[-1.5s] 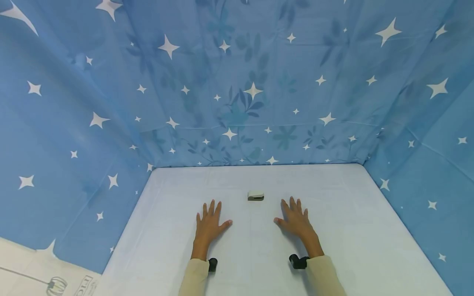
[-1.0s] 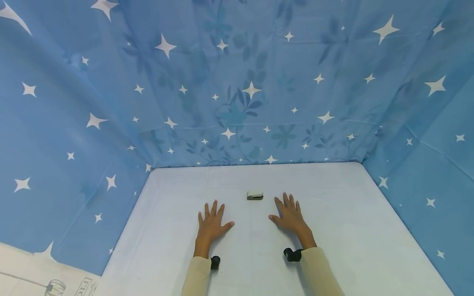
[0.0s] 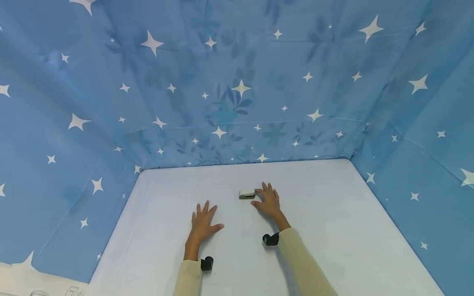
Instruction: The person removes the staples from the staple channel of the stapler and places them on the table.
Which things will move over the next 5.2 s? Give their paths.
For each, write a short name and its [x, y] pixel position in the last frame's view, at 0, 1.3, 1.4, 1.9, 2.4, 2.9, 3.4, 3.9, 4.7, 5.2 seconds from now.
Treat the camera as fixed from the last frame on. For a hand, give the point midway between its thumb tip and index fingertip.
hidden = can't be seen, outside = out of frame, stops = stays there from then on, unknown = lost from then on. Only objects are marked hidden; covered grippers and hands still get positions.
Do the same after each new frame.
left hand: [223, 217] [223, 217] [223, 216] [223, 217] [230, 215] [241, 206] [247, 202] [249, 201] [255, 200] [255, 200]

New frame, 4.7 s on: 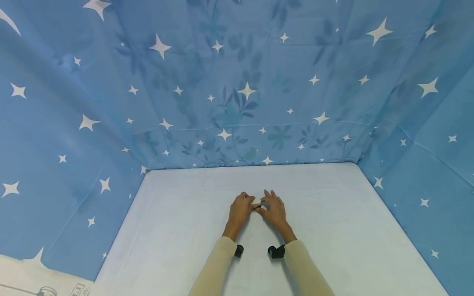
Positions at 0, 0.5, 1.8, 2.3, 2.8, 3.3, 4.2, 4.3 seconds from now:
left hand: [259, 203] [259, 202] [257, 201] [254, 200] [251, 201] [247, 202] stops

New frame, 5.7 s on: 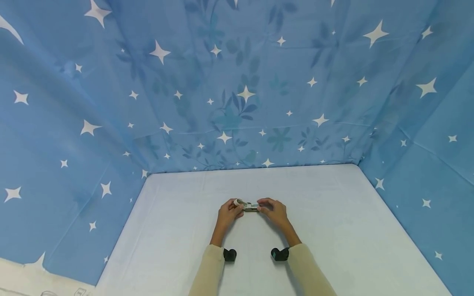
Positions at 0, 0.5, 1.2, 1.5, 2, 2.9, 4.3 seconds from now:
right hand: [261, 205] [260, 206] [258, 207] [257, 207] [257, 208] [257, 207] [269, 197]

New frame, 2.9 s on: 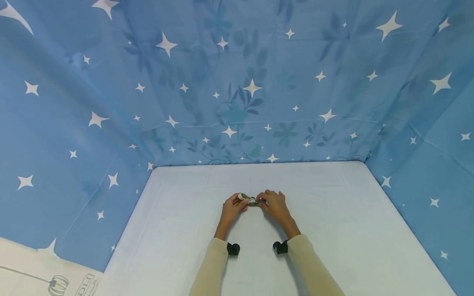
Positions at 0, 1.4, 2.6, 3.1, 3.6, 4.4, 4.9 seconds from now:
strip of metal staples: hidden [273, 194] [290, 194] [305, 197] stops
right hand: [261, 203] [274, 193] [294, 194] [307, 199] stops

